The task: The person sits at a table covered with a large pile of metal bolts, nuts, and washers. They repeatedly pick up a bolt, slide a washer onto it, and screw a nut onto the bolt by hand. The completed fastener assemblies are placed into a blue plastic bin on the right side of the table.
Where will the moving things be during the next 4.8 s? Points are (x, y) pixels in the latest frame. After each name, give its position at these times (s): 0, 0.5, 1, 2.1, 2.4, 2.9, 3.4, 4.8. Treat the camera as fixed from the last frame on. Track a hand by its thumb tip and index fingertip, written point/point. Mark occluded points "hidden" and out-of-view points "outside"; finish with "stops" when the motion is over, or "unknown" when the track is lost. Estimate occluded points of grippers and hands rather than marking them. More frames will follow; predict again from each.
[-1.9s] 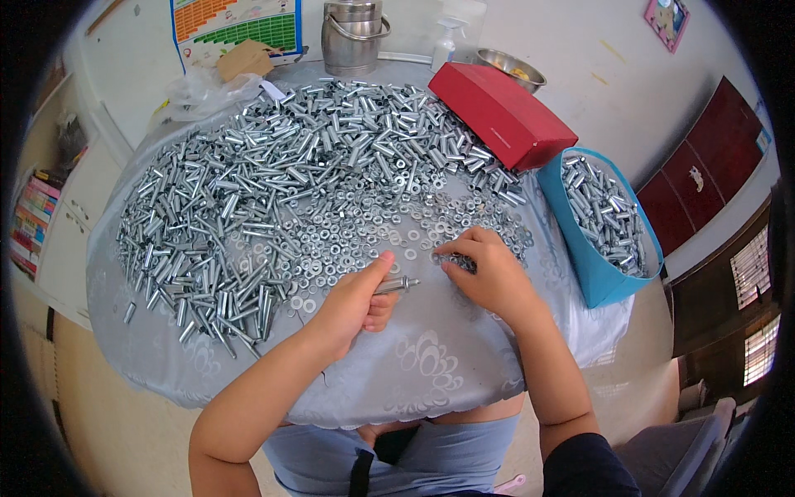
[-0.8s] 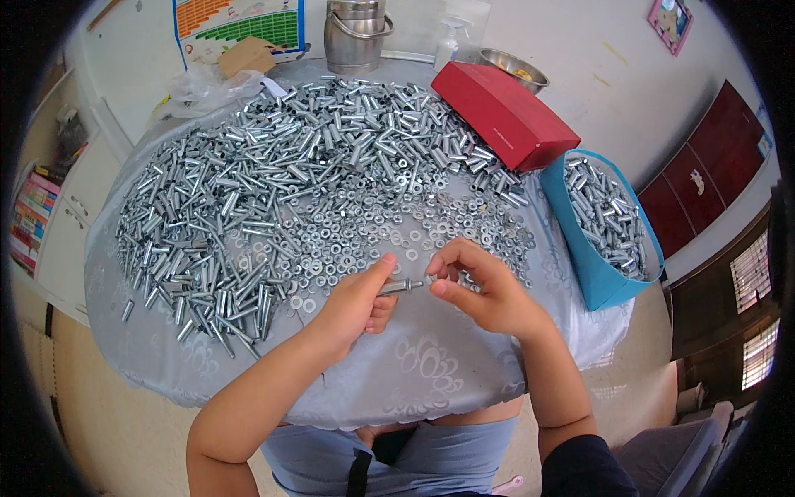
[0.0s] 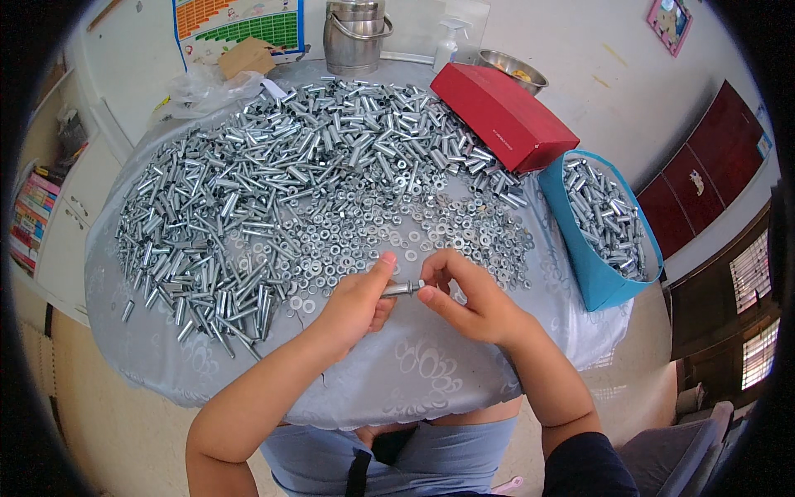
small hex nut: (421, 286) (422, 292) (424, 299) (423, 299) (426, 298) (425, 302) (425, 306) hidden
left hand: (387, 250)/(374, 304) (395, 261)/(386, 311) (392, 258)/(385, 314) (394, 257)/(384, 314) (396, 257)/(387, 314) (397, 260)/(391, 319) (395, 261)/(395, 320) (378, 263)/(392, 305)
right hand: (421, 295)/(423, 284) (424, 306)/(427, 300) (421, 309)/(428, 300) (422, 316)/(424, 295) (419, 314)/(424, 298) (417, 319)/(421, 299) (408, 321)/(417, 309) (598, 184)/(582, 177)

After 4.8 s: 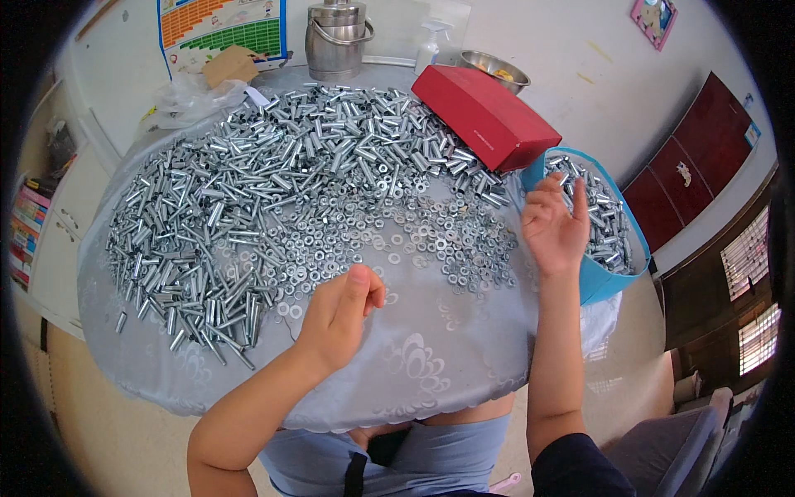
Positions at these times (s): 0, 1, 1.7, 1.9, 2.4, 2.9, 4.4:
metal sleeve tube: (178, 339) (178, 339) (178, 339) (178, 339) (184, 335) (172, 326) (347, 240)
threaded metal bolt: (241, 357) (241, 357) (241, 357) (241, 357) (241, 357) (238, 357) (381, 259)
left hand: (360, 267)/(376, 308) (184, 269)/(180, 261) (207, 362)/(170, 320) (192, 365)/(161, 327) (189, 353)/(176, 339) (176, 337)/(169, 330) (327, 227)/(341, 231)
right hand: (580, 181)/(563, 175) (427, 249)/(432, 246) (340, 332)/(335, 319) (277, 349)/(266, 335) (265, 350)/(243, 342) (258, 345)/(244, 342) (416, 267)/(407, 256)

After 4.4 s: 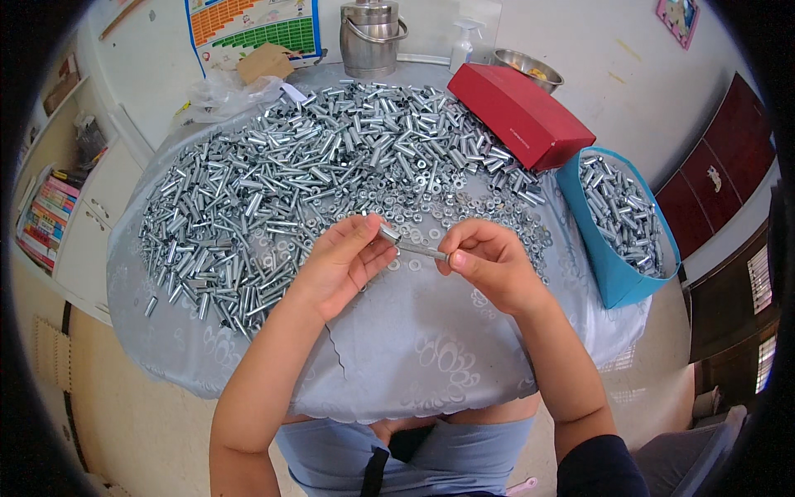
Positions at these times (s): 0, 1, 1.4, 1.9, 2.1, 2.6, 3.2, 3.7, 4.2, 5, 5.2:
metal sleeve tube: (386, 232) (415, 255) (416, 265) (421, 270) (420, 274) (418, 270) (424, 277) (425, 278) (446, 297) stops
threaded metal bolt: (421, 250) (409, 242) (425, 259) (435, 265) (434, 269) (432, 263) (438, 270) (439, 272) (458, 292) stops
left hand: (367, 219)/(380, 223) (416, 249)/(424, 254) (434, 275)/(435, 268) (436, 285)/(431, 272) (434, 286)/(428, 274) (432, 283)/(425, 271) (438, 289)/(428, 275) (440, 291)/(430, 278) (455, 310)/(447, 297) (459, 313)/(450, 302) (460, 313)/(451, 303)
right hand: (454, 260)/(446, 249) (431, 275)/(442, 246) (528, 281)/(531, 271) (527, 289)/(527, 278) (529, 289)/(528, 279) (532, 283)/(530, 267) (526, 278)/(531, 271) (526, 276)/(526, 267) (532, 264)/(531, 259) (534, 263)/(535, 248) (536, 259)/(541, 236)

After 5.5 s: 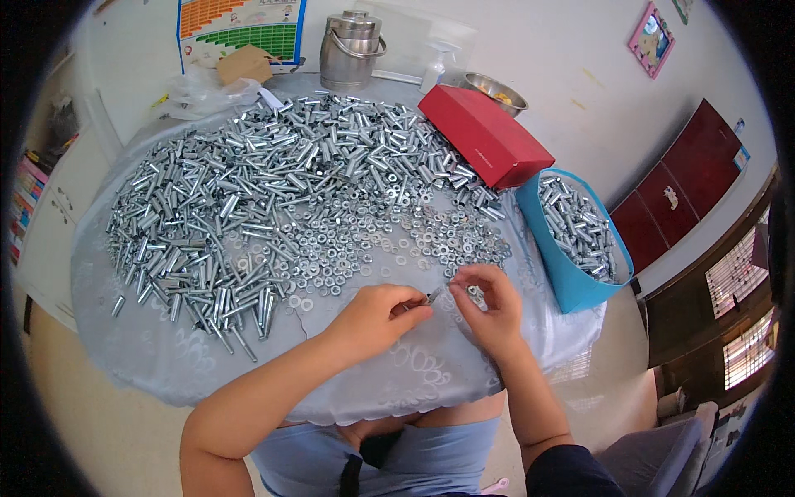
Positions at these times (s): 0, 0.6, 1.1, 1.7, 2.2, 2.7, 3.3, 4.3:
flat metal washer: (450, 283) (439, 289) (432, 292) (424, 296) stops
small metal lock washer: hidden hidden hidden (455, 292) (449, 285) (434, 297) stops
right hand: (456, 289)/(464, 269) (449, 296)/(449, 290) (453, 315)/(435, 311) (469, 300)/(465, 289) (455, 293)/(455, 282) (447, 308)/(442, 294) (482, 285)/(481, 272) (461, 288)/(461, 274)

